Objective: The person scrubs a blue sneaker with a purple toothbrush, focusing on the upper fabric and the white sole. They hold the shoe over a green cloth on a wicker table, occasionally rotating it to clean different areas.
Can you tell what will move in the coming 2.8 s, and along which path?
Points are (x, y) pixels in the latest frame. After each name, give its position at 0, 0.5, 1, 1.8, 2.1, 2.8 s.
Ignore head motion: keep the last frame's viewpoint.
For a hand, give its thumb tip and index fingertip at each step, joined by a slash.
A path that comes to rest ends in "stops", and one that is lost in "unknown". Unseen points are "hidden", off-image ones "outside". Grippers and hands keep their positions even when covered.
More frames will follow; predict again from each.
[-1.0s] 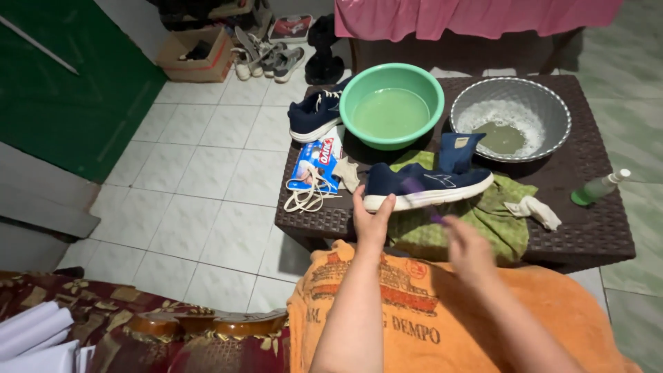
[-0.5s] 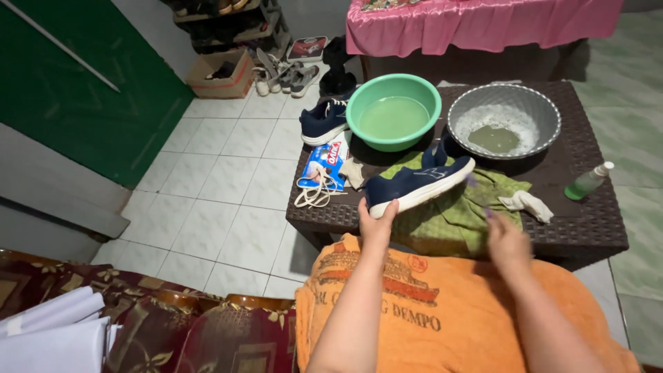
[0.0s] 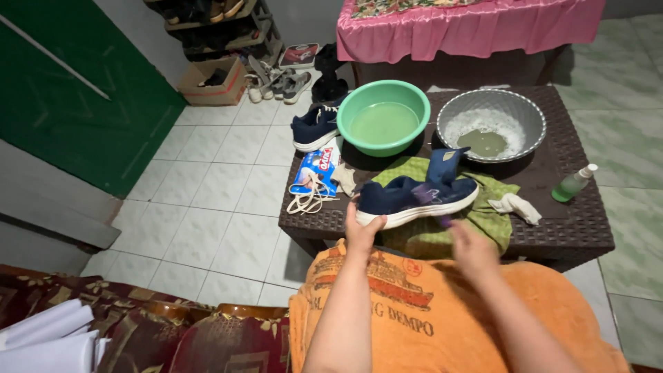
navy blue sneaker without laces: (417, 200) (423, 204) (413, 207) (405, 183) (405, 199) (405, 199)
purple toothbrush: (439, 214) (524, 168) (505, 144) (469, 183) (428, 218) (436, 210)
left hand: (387, 216)/(363, 193) (379, 216)/(361, 180) (460, 190)/(448, 165) (400, 181)/(394, 179) (393, 198)/(395, 195) (403, 193)/(385, 205)
right hand: (452, 231)/(450, 223) (531, 188)/(532, 179) (528, 153)/(522, 152) (476, 201)/(469, 198) (438, 231)/(433, 224) (446, 220)/(444, 218)

